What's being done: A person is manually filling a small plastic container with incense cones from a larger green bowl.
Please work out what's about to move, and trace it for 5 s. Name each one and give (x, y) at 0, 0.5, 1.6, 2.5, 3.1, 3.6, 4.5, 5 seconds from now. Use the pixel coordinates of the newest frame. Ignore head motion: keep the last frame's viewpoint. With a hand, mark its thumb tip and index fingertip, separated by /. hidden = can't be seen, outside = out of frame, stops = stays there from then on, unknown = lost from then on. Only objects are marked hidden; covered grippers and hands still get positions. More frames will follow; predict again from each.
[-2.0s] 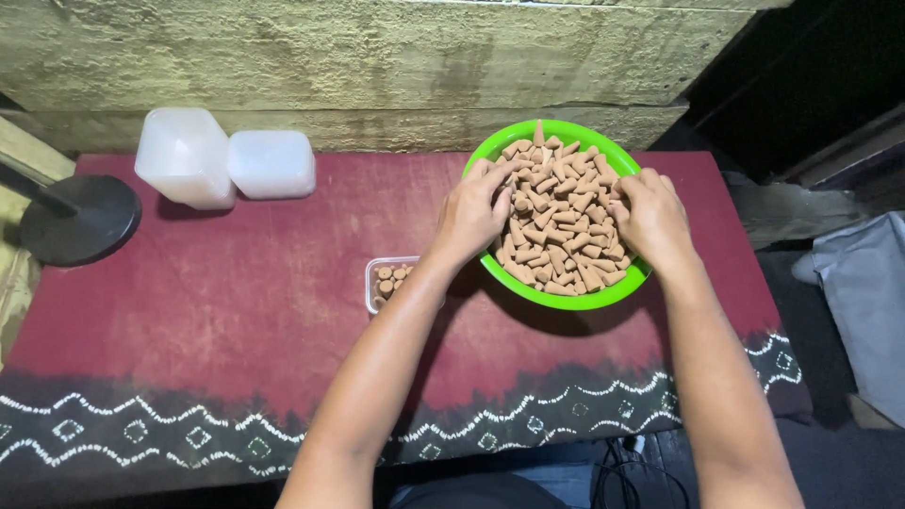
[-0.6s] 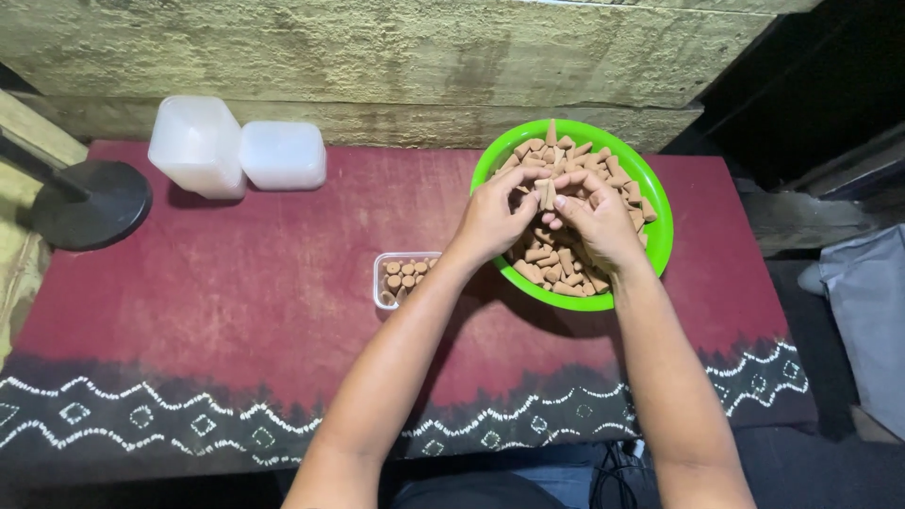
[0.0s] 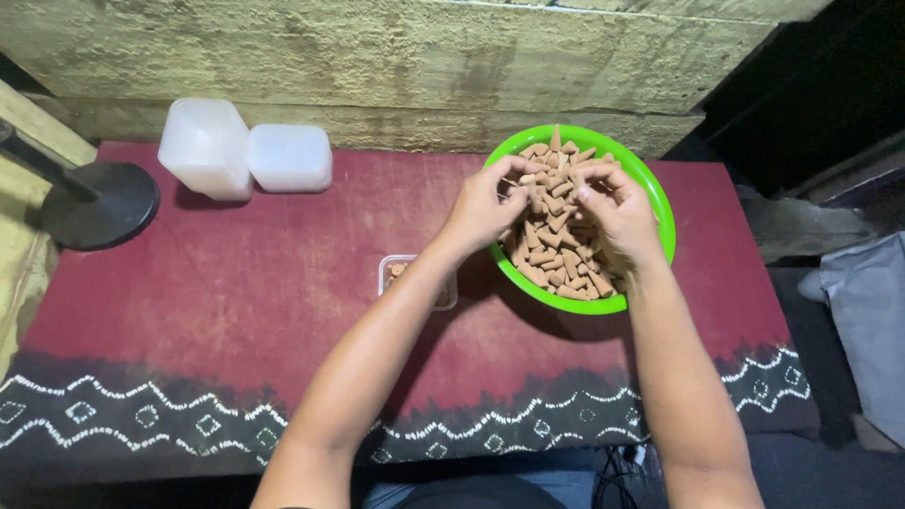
brown incense cone: (530, 181) (387, 233) (394, 297) hidden hidden hidden hidden hidden
brown incense cone: (577, 191) (532, 208) (416, 283) hidden hidden hidden hidden hidden
left hand: (525, 191)/(535, 168) (381, 239)/(394, 219) (390, 310)/(391, 293) (394, 316)/(397, 308) (384, 315)/(386, 304) (389, 303)/(384, 288) stops
right hand: (579, 189)/(578, 175) (535, 205)/(530, 186) (424, 290)/(415, 278) (438, 292)/(424, 287) (437, 290)/(421, 281) (429, 291)/(418, 282) (425, 293)/(414, 280) (422, 294)/(413, 281)

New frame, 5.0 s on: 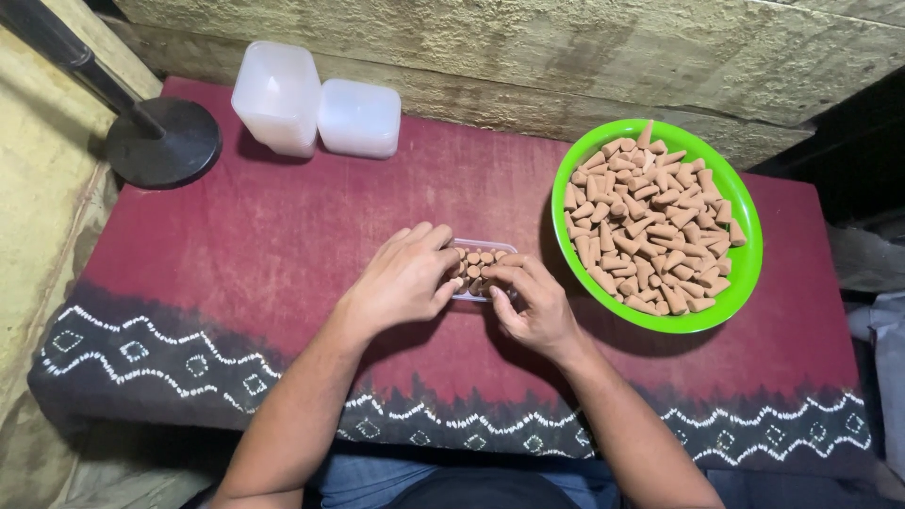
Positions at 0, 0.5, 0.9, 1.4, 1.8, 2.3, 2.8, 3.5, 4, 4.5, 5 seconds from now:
brown incense cone: hidden hidden hidden hidden (629, 203) (716, 191) (768, 187) (773, 190) (783, 192) (777, 184) (784, 185)
left hand: (451, 289)/(445, 276) (444, 283)/(437, 268) (522, 271)/(519, 254) (577, 231)/(572, 224) (572, 254)/(568, 243) (572, 258)/(566, 251) (631, 217)/(635, 200) (659, 212)/(663, 181) (643, 268)/(684, 223) (633, 204)/(640, 188) (631, 141)/(635, 116)
right hand: (490, 286)/(482, 272) (499, 288)/(491, 273) (705, 230)/(704, 222) (597, 237)/(611, 229) (625, 204)/(634, 201) (704, 186)/(709, 171) (757, 189)/(778, 189) (766, 188)/(782, 189) (774, 191)/(791, 191) (777, 187)/(785, 169) (802, 190)/(778, 177)

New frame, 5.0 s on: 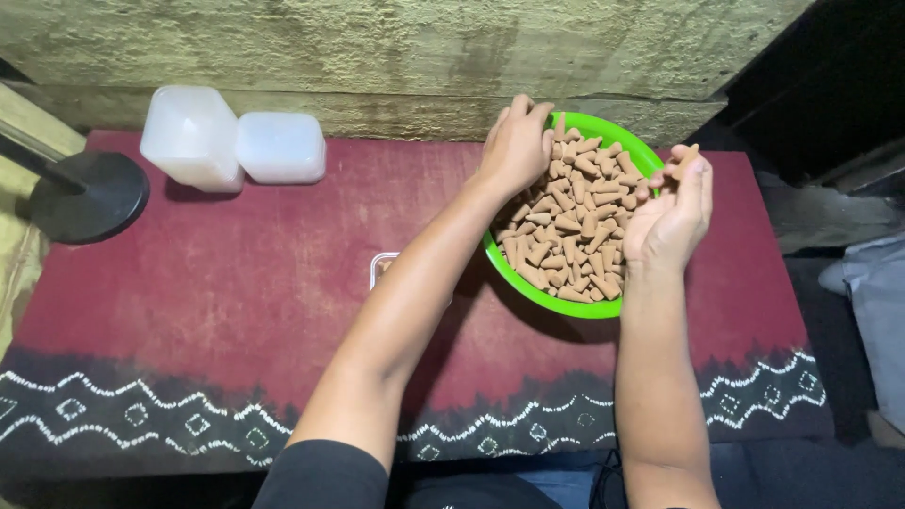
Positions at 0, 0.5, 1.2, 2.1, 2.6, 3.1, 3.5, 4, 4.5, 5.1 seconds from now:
brown incense cone: (686, 160) (634, 163) (571, 183) (569, 187) (568, 188) (567, 190) (567, 189) (589, 180) (621, 165) (449, 272)
long brown incense cone: (560, 127) (575, 145) (561, 176) (559, 183) (560, 184) (559, 185) (559, 184) (539, 161) (363, 183) (373, 263)
left hand: (550, 135)/(550, 110) (572, 146)/(582, 133) (552, 174)/(564, 158) (554, 179)/(565, 164) (557, 185)/(567, 170) (556, 185)/(567, 170) (557, 188)/(567, 171) (538, 168)/(543, 146) (361, 192)/(371, 174) (369, 263)/(369, 247)
right hand: (701, 162)/(681, 152) (641, 162)/(638, 155) (580, 187)/(579, 172) (578, 188)/(576, 175) (571, 188)/(572, 177) (570, 190)/(572, 177) (570, 190)/(571, 176) (591, 179)/(596, 169) (637, 158)/(625, 147) (460, 273)/(458, 253)

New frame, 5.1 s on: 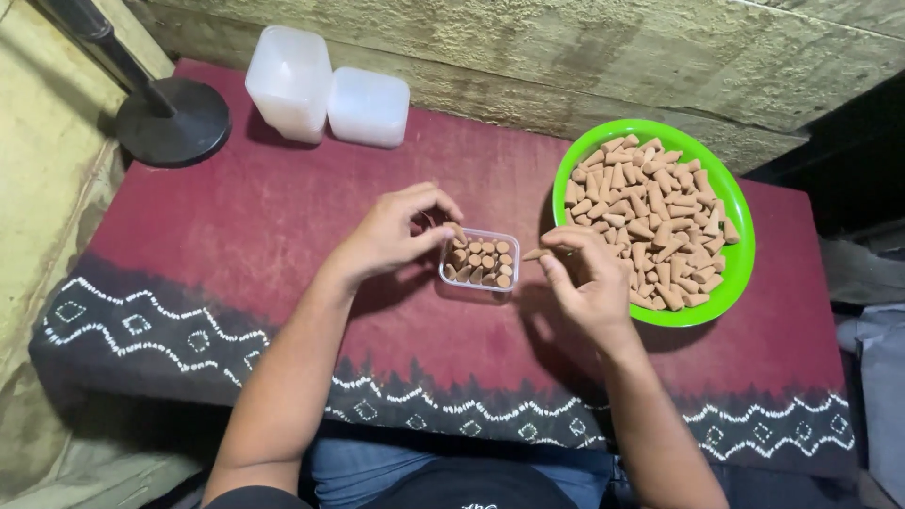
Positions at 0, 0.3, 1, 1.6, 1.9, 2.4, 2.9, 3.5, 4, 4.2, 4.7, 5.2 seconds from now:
brown incense cone: (534, 254) (491, 272) (480, 271) (479, 270) hidden hidden hidden hidden hidden hidden hidden hidden
long brown incense cone: (458, 233) (461, 254) (465, 266) (462, 267) hidden hidden hidden hidden hidden hidden hidden hidden
left hand: (457, 232)/(459, 217) (457, 269)/(456, 257) (463, 284)/(459, 269) (455, 268)/(451, 259) (458, 259)/(454, 251) (459, 258)/(455, 248) (456, 269)/(451, 265) (461, 255)/(452, 261) (434, 245)/(443, 245) (433, 232)/(438, 237) (438, 231)/(450, 229) (438, 228)/(452, 222)
right hand: (545, 257)/(548, 238) (497, 273)/(494, 258) (487, 281)/(488, 269) (482, 281)/(485, 270) (474, 282)/(476, 272) (475, 273)/(476, 262) (489, 279)/(476, 273) (492, 280)/(479, 272) (607, 248)/(611, 264) (705, 204)/(714, 179) (597, 245)/(610, 207) (600, 232)/(601, 194)

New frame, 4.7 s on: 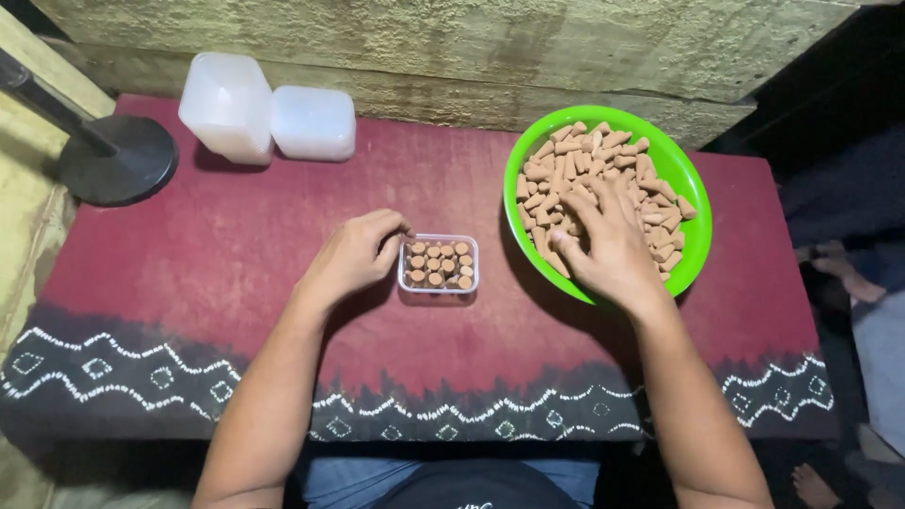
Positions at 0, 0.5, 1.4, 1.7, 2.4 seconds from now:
left hand: (396, 240)/(407, 237) (395, 237)/(409, 230) (396, 218)/(374, 243) (385, 207)/(383, 222) (357, 217)/(384, 197)
right hand: (554, 237)/(563, 198) (557, 223)/(554, 185) (561, 230)/(563, 197) (564, 229)/(565, 197) (573, 223)/(568, 191)

